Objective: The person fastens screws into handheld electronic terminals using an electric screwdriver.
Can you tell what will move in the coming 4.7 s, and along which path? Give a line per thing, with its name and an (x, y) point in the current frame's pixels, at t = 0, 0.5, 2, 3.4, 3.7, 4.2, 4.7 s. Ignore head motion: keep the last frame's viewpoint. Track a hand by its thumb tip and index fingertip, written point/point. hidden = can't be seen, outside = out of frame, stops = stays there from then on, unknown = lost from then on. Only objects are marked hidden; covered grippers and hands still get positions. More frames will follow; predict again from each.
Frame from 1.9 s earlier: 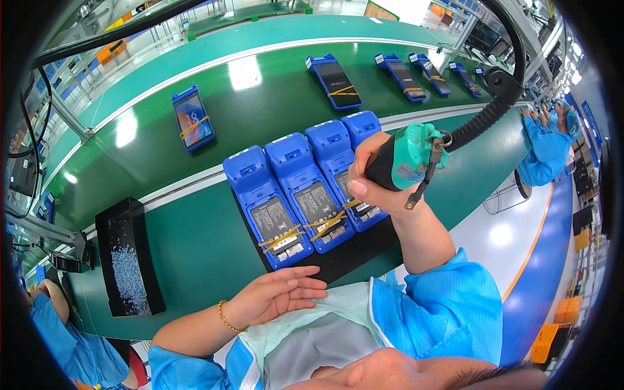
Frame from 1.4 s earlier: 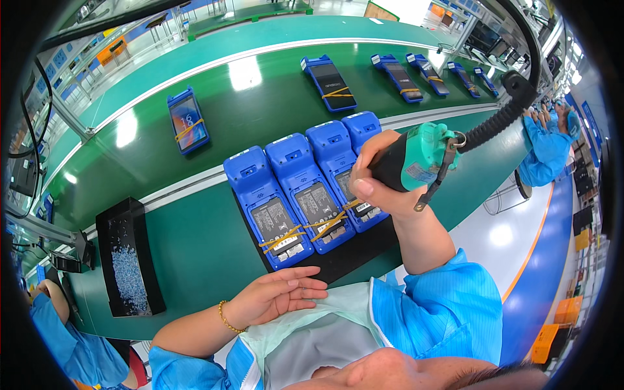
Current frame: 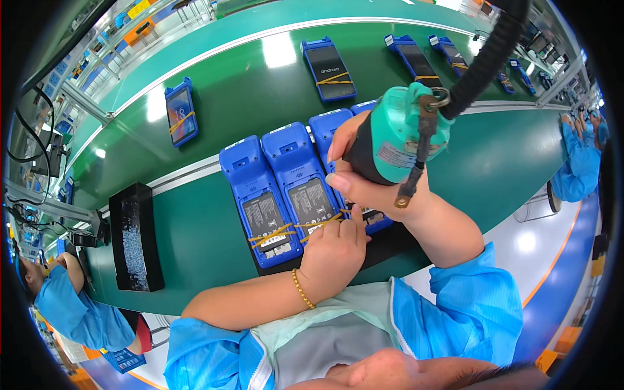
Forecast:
teal and black electric screwdriver: (395, 136) (399, 142) (402, 161) (398, 171) (422, 162) (460, 146) (454, 150)
left hand: (362, 240)/(358, 211) (364, 238)/(355, 225) (357, 239)/(354, 231) (356, 242)/(354, 239) (359, 241)/(356, 225) (367, 241)/(363, 203) (372, 239)/(374, 201)
right hand: (329, 185)/(336, 150) (331, 190)/(338, 155) (330, 203)/(341, 164) (326, 209)/(337, 183) (338, 202)/(351, 163) (399, 170)/(413, 141) (394, 178)/(407, 142)

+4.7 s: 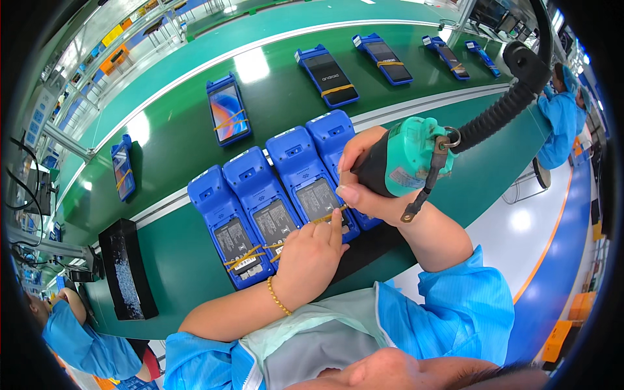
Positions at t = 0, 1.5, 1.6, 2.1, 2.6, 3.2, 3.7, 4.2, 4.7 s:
teal and black electric screwdriver: (402, 159) (398, 171) (404, 170) (412, 153) (401, 159) (406, 165) (415, 167) (439, 134) (437, 133)
left hand: (344, 250)/(339, 214) (344, 251)/(334, 242) (344, 251)/(335, 238) (349, 258)/(346, 221) (376, 289)/(384, 262) (367, 267)/(381, 257) stops
right hand: (338, 197)/(347, 160) (329, 198)/(342, 171) (332, 197)/(345, 169) (352, 178)/(362, 146) (343, 186)/(355, 160) (339, 192)/(356, 168) (343, 193)/(360, 167) (386, 148)/(395, 126) (382, 157)/(394, 131)

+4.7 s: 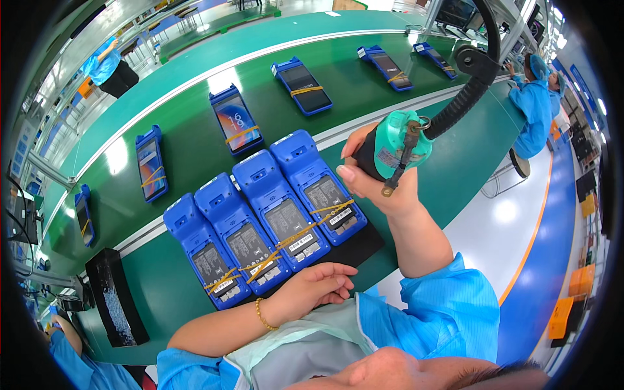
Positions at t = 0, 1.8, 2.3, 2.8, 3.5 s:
teal and black electric screwdriver: (392, 146) (395, 147) (398, 155) (400, 155) (460, 187)
right hand: (338, 176)/(348, 149) (342, 172)/(356, 152) (343, 175)/(355, 158) (344, 174)/(357, 156) (393, 205)/(404, 176)

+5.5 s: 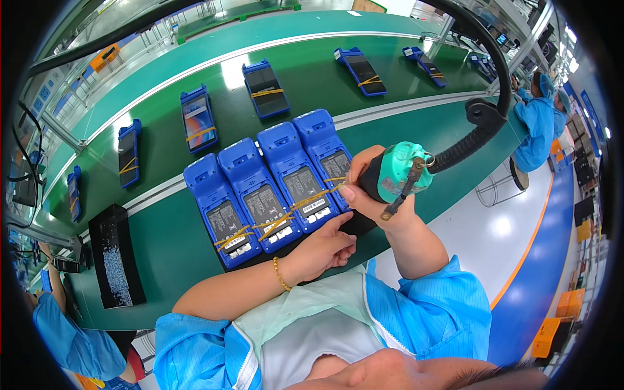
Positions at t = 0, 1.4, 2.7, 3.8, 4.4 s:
teal and black electric screwdriver: (393, 174) (428, 157) (443, 159) (387, 175) (393, 176)
left hand: (354, 240)/(354, 220) (349, 240)/(349, 218) (349, 242)/(351, 224) (339, 258)/(329, 223) (339, 261)/(329, 225)
right hand: (338, 190)/(351, 177) (380, 164)/(394, 154) (387, 168)/(400, 144) (330, 195)/(342, 178) (336, 193)/(347, 175)

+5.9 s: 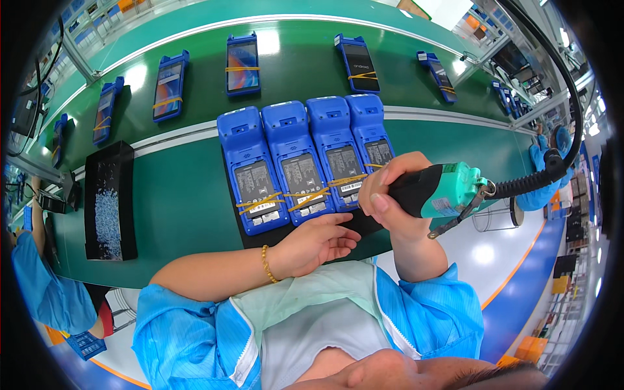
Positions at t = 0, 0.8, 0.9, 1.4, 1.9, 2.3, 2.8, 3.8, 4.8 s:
teal and black electric screwdriver: (434, 191) (425, 192) (437, 194) (494, 197) (437, 187) (426, 196) (421, 203) (432, 215) (368, 225)
left hand: (344, 227)/(352, 218) (345, 229)/(351, 216) (344, 228)/(353, 218) (342, 228)/(352, 239) (342, 233)/(355, 232) (337, 227)/(351, 224) (336, 229)/(350, 223) (318, 243)/(331, 243) (306, 235)/(320, 229)
right hand: (370, 199)/(385, 176) (356, 199)/(371, 179) (362, 198)/(381, 177) (430, 211)/(441, 174) (370, 193)/(386, 169) (357, 204)/(375, 181) (347, 203)/(364, 188) (353, 227)/(370, 191) (290, 230)/(304, 211)

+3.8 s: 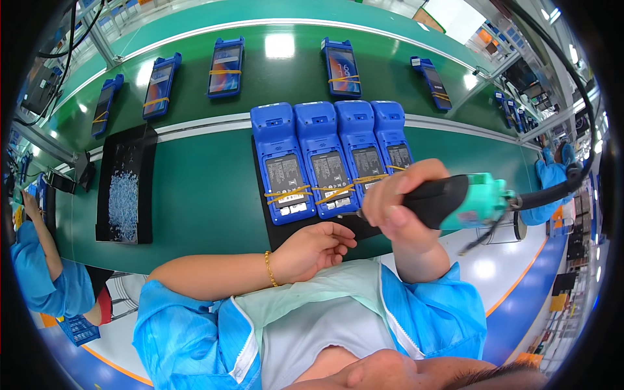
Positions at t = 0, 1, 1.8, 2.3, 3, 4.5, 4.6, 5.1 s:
teal and black electric screwdriver: (456, 202) (402, 210) (427, 209) (406, 196) (398, 203) (379, 205) (366, 206) (348, 205)
left hand: (340, 236)/(352, 237) (329, 228)/(341, 224) (328, 228)/(341, 228) (325, 226)/(336, 226) (326, 227)/(337, 226) (333, 232)/(342, 234) (333, 232)/(342, 234) (335, 225)/(340, 231)
right hand: (390, 211)/(405, 180) (328, 215)/(344, 197) (354, 212)/(373, 182) (336, 204)/(352, 176) (322, 213)/(336, 185) (309, 221)/(323, 184) (295, 220)/(309, 186) (279, 220)/(293, 192)

